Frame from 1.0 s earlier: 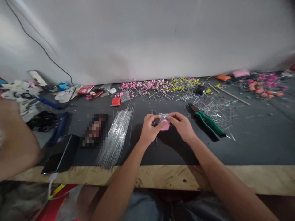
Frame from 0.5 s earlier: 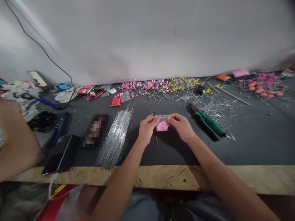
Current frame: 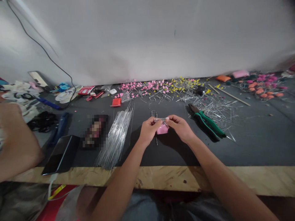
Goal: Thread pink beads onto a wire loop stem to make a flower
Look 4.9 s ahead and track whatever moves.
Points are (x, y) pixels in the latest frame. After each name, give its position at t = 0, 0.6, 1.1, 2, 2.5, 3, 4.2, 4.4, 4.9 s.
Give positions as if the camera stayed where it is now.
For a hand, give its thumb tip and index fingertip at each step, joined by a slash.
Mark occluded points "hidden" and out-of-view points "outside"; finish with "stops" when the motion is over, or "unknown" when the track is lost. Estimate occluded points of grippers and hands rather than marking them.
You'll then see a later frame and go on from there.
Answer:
small clear bag with pink contents: (162, 128) (160, 128) (144, 113) (139, 99) stops
wire loop flower stem: (156, 133) (156, 133) (156, 133) (157, 121) (157, 124) (163, 131) stops
small pink clay lump: hidden hidden hidden hidden hidden (156, 114) (167, 118) stops
left hand: (161, 122)/(161, 123) (160, 122)/(160, 123) (141, 106)/(140, 109) (135, 98)/(137, 101) (151, 110)/(150, 110) (158, 116)/(157, 113) (167, 120)/(170, 116) (167, 120)/(170, 117) (168, 120)/(169, 119)
right hand: (167, 121)/(166, 122) (166, 122)/(165, 122) (170, 116)/(170, 120) (161, 130)/(153, 127) (159, 134)/(156, 132) (167, 144)/(162, 139) (168, 118)/(167, 117) (169, 118)/(167, 118) (169, 118)/(168, 120)

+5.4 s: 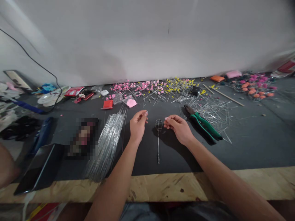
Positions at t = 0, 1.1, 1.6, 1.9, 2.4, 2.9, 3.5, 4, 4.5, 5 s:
small pink clay lump: (146, 113) (152, 119) (152, 117) hidden hidden hidden hidden hidden hidden hidden
left hand: (146, 114)/(146, 111) (153, 118)/(151, 118) (151, 118)/(152, 117) (162, 128)/(165, 123) (162, 127)/(163, 124) (160, 125)/(162, 121) (162, 127)/(164, 124) (155, 123)/(158, 117) (148, 117)/(150, 116) (145, 121)/(151, 118)
right hand: (168, 119)/(167, 121) (166, 123)/(166, 123) (166, 122)/(165, 122) (165, 124)/(164, 119) (163, 125)/(160, 125) (163, 126)/(159, 124) (165, 125)/(161, 125) (165, 124)/(165, 124) (166, 123)/(164, 121) (166, 122)/(163, 122)

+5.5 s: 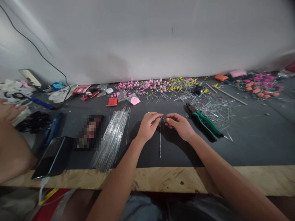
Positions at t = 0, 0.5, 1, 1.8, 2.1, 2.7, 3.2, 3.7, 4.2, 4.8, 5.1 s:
wire loop flower stem: (160, 133) (160, 133) (160, 133) (163, 135) (163, 135) (165, 135) (164, 135) (164, 134) (164, 129) (165, 127) (164, 127)
left hand: (159, 119)/(163, 115) (164, 123)/(166, 121) (162, 120)/(164, 118) (156, 118)/(155, 113) (156, 118)/(157, 116) (154, 117)/(154, 117) (157, 117)/(156, 116) (162, 120)/(163, 119) (159, 117)/(158, 114) (159, 119)/(160, 117) (164, 122)/(163, 119)
right hand: (167, 119)/(166, 118) (167, 120)/(164, 122) (167, 120)/(163, 117) (161, 125)/(162, 118) (162, 125)/(164, 117) (165, 125)/(166, 118) (170, 122)/(171, 113) (166, 125)/(167, 116) (168, 119)/(168, 116) (170, 116)/(171, 116) (171, 116)/(171, 115)

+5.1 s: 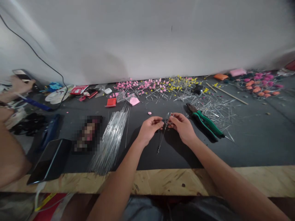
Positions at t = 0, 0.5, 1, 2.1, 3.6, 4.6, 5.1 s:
small pink clay lump: (149, 113) (149, 113) (149, 113) (149, 113) (149, 113) (150, 113) (155, 116)
left hand: (164, 123)/(163, 120) (166, 125)/(166, 124) (167, 125)/(164, 123) (163, 123)/(162, 120) (166, 124)/(165, 122) (150, 119)/(152, 113) (156, 117)/(157, 115)
right hand: (171, 117)/(171, 116) (170, 118)/(170, 117) (170, 118)/(170, 116) (164, 125)/(164, 117) (166, 122)/(166, 118) (165, 120)/(165, 118) (164, 121)/(163, 117)

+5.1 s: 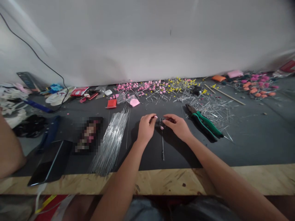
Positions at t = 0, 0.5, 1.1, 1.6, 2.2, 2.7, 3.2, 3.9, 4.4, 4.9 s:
small pink clay lump: (156, 117) (159, 119) (164, 122) (165, 122) (158, 119) (162, 119) (165, 121) (151, 116) hidden hidden
left hand: (156, 118)/(157, 115) (162, 121)/(164, 119) (166, 124)/(166, 121) (163, 123)/(164, 123) (157, 119)/(158, 117) (161, 120)/(162, 119) (164, 123)/(165, 121) (152, 116)/(153, 115) (151, 117)/(153, 116) (153, 117)/(155, 115)
right hand: (165, 121)/(163, 117) (165, 121)/(163, 120) (166, 121)/(164, 123) (168, 122)/(168, 124) (168, 121)/(171, 122) (168, 120)/(166, 120) (166, 123)/(164, 122) (169, 120)/(168, 121) stops

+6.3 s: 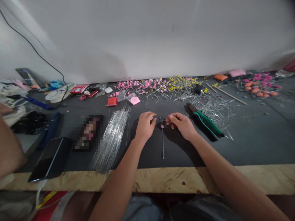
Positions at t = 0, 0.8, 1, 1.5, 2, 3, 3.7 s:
left hand: (155, 119)/(157, 116) (164, 123)/(167, 121) (165, 123)/(167, 121) (167, 125)/(168, 121) (164, 123)/(165, 119) (158, 117)/(157, 116) (160, 117)/(159, 116)
right hand: (170, 117)/(168, 118) (167, 121)/(163, 121) (166, 122)/(163, 123) (167, 122)/(164, 123) (168, 122)/(162, 122) (173, 119)/(173, 114) (169, 120)/(170, 117)

